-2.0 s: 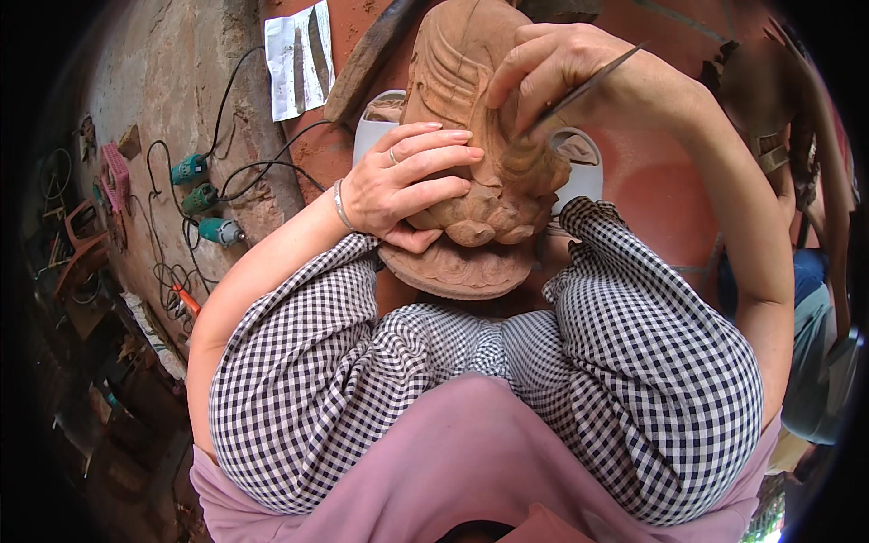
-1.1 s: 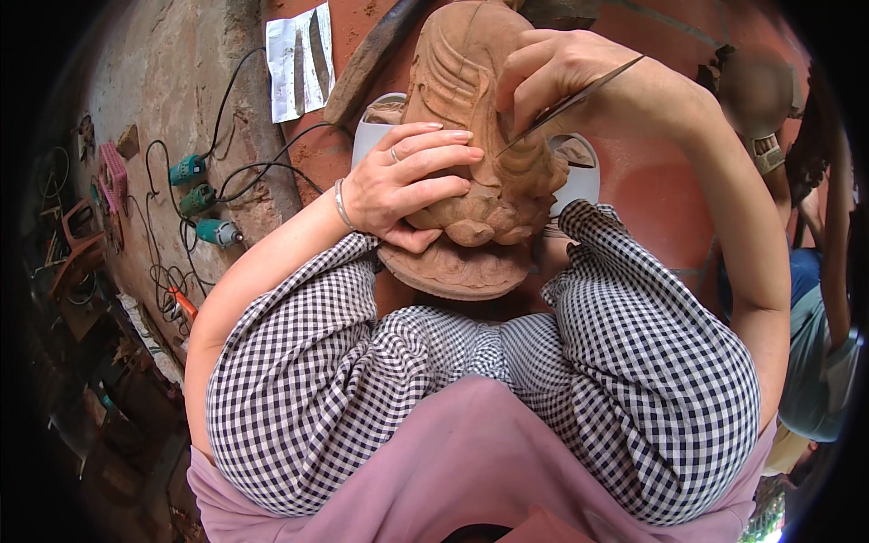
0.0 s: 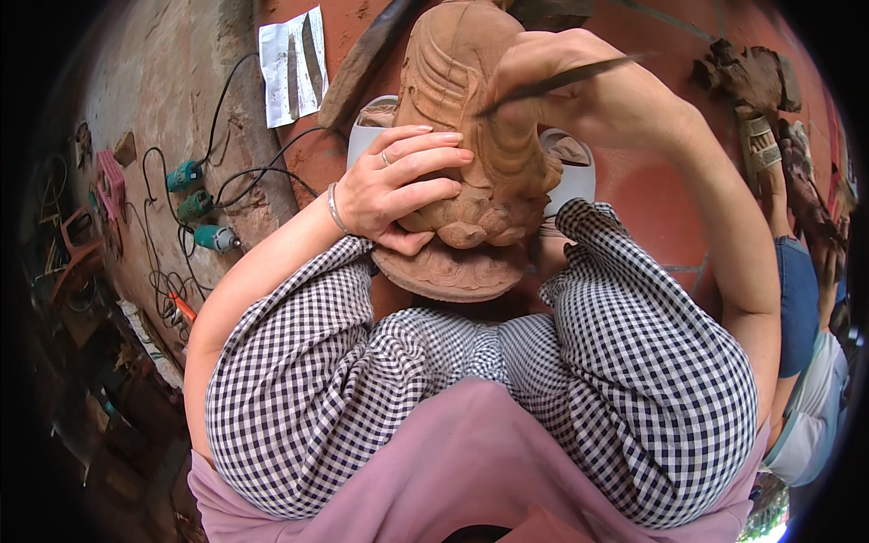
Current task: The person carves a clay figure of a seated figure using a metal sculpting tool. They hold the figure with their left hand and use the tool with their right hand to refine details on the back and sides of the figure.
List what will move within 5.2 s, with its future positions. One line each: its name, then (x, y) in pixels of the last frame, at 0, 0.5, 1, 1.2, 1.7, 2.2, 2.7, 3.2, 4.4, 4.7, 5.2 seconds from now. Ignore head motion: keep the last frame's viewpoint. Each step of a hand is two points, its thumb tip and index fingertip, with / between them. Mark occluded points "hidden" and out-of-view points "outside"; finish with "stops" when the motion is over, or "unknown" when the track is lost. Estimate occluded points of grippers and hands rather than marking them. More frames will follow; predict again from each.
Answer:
flat metal sculpting blade: (557, 81) (614, 159) (602, 128) (607, 121) (598, 177) (571, 197) (583, 191) (602, 136) (594, 167) (597, 178) (600, 175)
right hand: (514, 119)/(505, 103) (564, 145)/(576, 168) (557, 133)/(547, 136) (564, 124)/(551, 122) (542, 158)/(546, 146) (535, 171)/(538, 167) (540, 170)/(543, 164) (544, 146)/(545, 144) (534, 167)/(540, 163) (541, 174)/(539, 163) (545, 173)/(540, 159)

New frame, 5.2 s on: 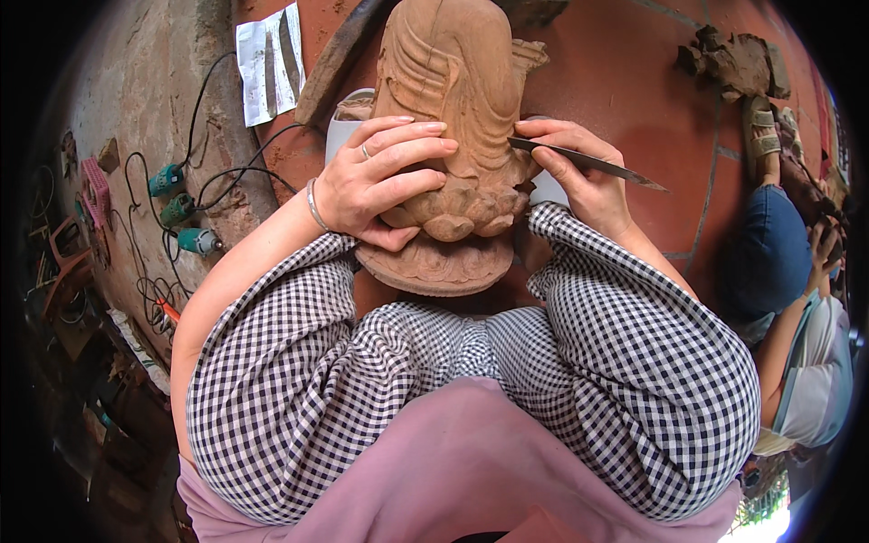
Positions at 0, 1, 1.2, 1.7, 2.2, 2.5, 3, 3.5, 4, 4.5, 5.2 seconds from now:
flat metal sculpting blade: (587, 160) (606, 134) (618, 137) (590, 152) (599, 147) (600, 149) (597, 161) (596, 129) (594, 126) (566, 113) (563, 108)
right hand: (529, 160)/(523, 146) (556, 121)/(544, 117) (575, 120)/(566, 127) (539, 177)/(539, 155) (538, 165)/(534, 144) (537, 160)/(534, 149) (537, 166)/(532, 153) (533, 157)/(533, 144) (530, 151)/(540, 143) (528, 154)/(546, 141) (528, 158)/(538, 127)

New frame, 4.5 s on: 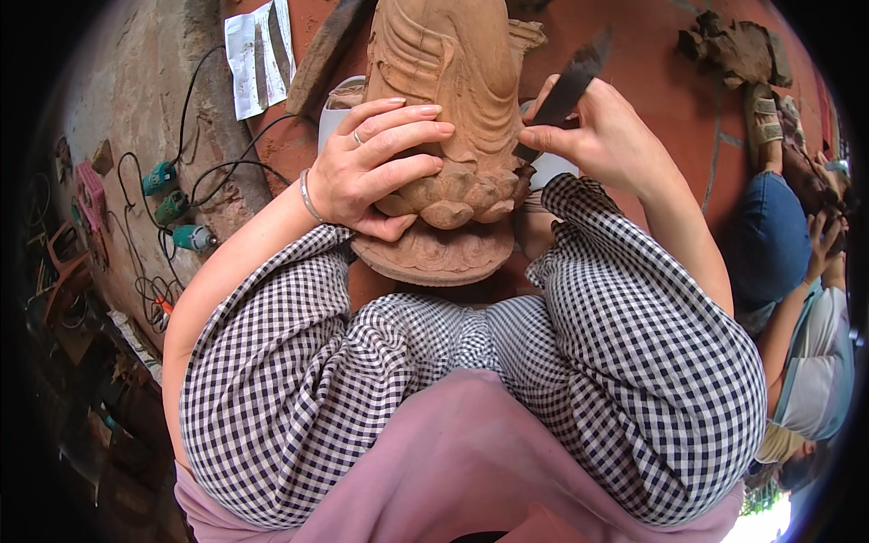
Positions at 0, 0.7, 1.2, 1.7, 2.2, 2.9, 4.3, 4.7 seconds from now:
flat metal sculpting blade: (563, 95) (561, 90) (573, 105) (591, 122) (601, 142) (596, 143) (585, 115) (563, 92)
left hand: (411, 210)/(436, 160) (414, 213)/(438, 159) (409, 213)/(431, 159) (407, 214)/(429, 160) (408, 212)/(427, 161) (406, 212)/(430, 161) (437, 208)/(462, 166) (447, 211)/(475, 170)
right hand: (525, 138)/(544, 124) (525, 141)/(535, 110) (521, 148)/(533, 130) (533, 154)/(528, 134) (536, 160)/(527, 143) (534, 157)/(525, 140) (520, 133)/(527, 121) (510, 121)/(523, 93)

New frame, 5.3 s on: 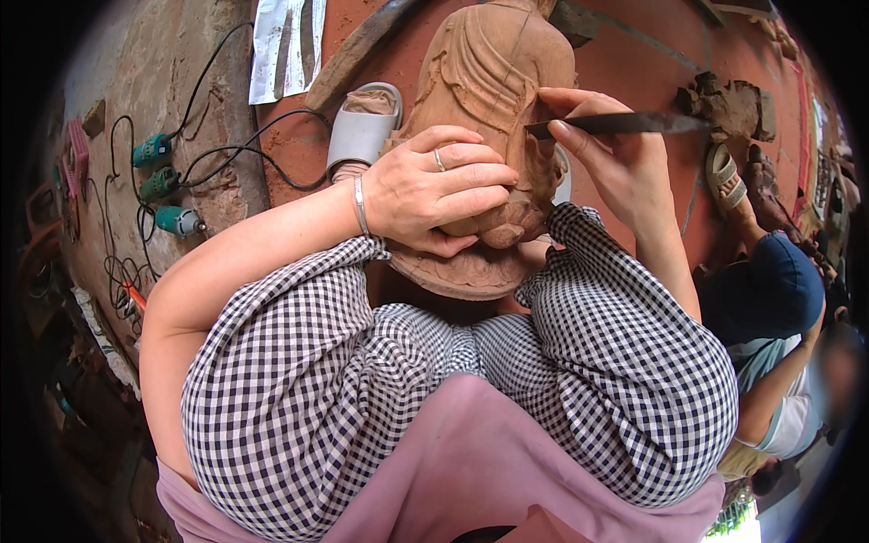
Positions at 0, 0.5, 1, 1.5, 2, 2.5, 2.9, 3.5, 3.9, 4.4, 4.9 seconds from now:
flat metal sculpting blade: (618, 124) (607, 128) (627, 121) (619, 113) (630, 96) (614, 121) (619, 109) (612, 137) (604, 131) (624, 106) (661, 125)
right hand: (549, 137)/(560, 131) (551, 135)/(559, 126) (557, 123)/(562, 114) (561, 112)/(561, 104) (573, 92)/(576, 81) (565, 109)/(565, 93) (561, 108)/(556, 88) (555, 139)/(557, 132) (550, 135)/(553, 126) (559, 115)/(556, 101) (613, 105)/(605, 99)

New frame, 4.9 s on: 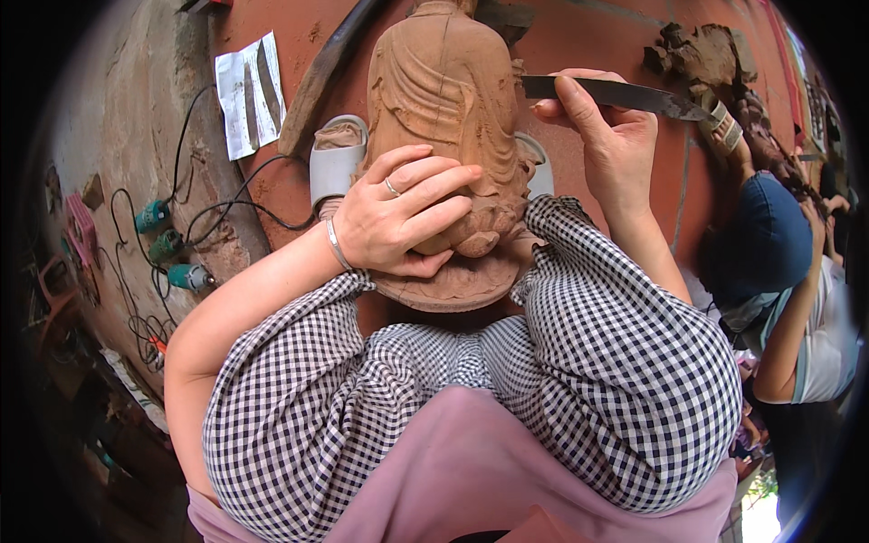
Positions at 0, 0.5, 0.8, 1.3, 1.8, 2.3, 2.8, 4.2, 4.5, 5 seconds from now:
flat metal sculpting blade: (615, 94) (565, 149) (564, 119) (576, 113) (566, 107) (578, 101) (567, 101) (552, 158) (554, 113) (532, 125)
right hand: (557, 87)/(550, 82) (503, 163)/(522, 147) (499, 140)/(520, 123) (498, 132)/(518, 115) (499, 116)/(519, 100) (505, 109)/(521, 99) (504, 108)/(522, 101) (520, 187)/(527, 167) (504, 165)/(505, 143) (500, 170)/(491, 146)

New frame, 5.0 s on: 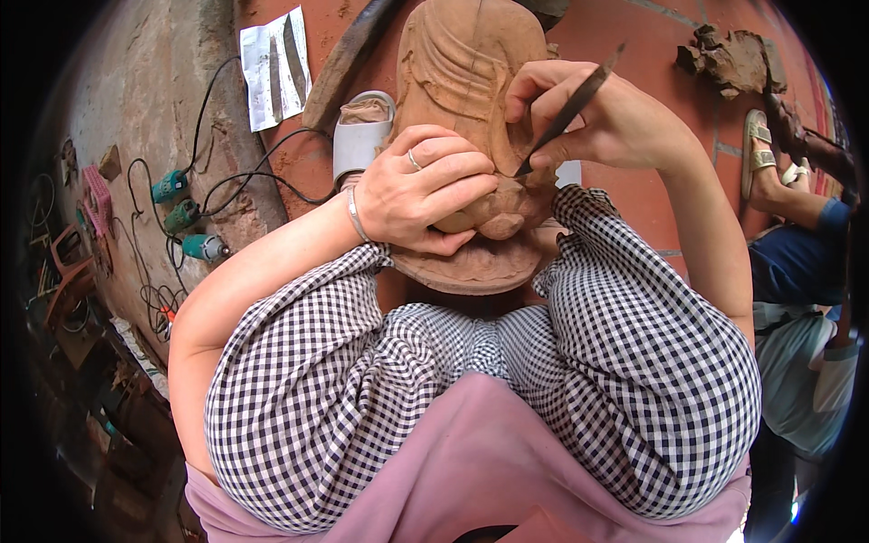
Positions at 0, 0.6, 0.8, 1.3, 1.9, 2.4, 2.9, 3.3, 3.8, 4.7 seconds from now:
brown carved seated statue: (471, 136) (473, 137) (470, 136) (474, 135) (472, 126) (472, 111) (472, 108) (471, 108) (471, 110) (473, 117)
flat metal sculpting blade: (570, 110) (581, 99) (576, 98) (602, 94) (585, 109) (608, 93) (579, 117) (579, 110) (642, 115) (569, 175)
left hand: (460, 222)/(492, 179) (460, 224)/(490, 179) (457, 223)/(487, 177) (459, 222)/(490, 178) (463, 225)/(493, 181) (463, 223)/(494, 179) (461, 222)/(491, 177) (455, 219)/(483, 179) (441, 219)/(464, 178) (464, 220)/(498, 180)
right hand: (534, 153)/(527, 128) (539, 155)/(555, 136) (535, 152)/(551, 134) (540, 124)/(539, 110) (527, 143)/(549, 130) (545, 95)/(547, 97) (524, 129)/(533, 43) (527, 126)/(533, 114) (589, 92)/(590, 91) (535, 137)/(546, 133)

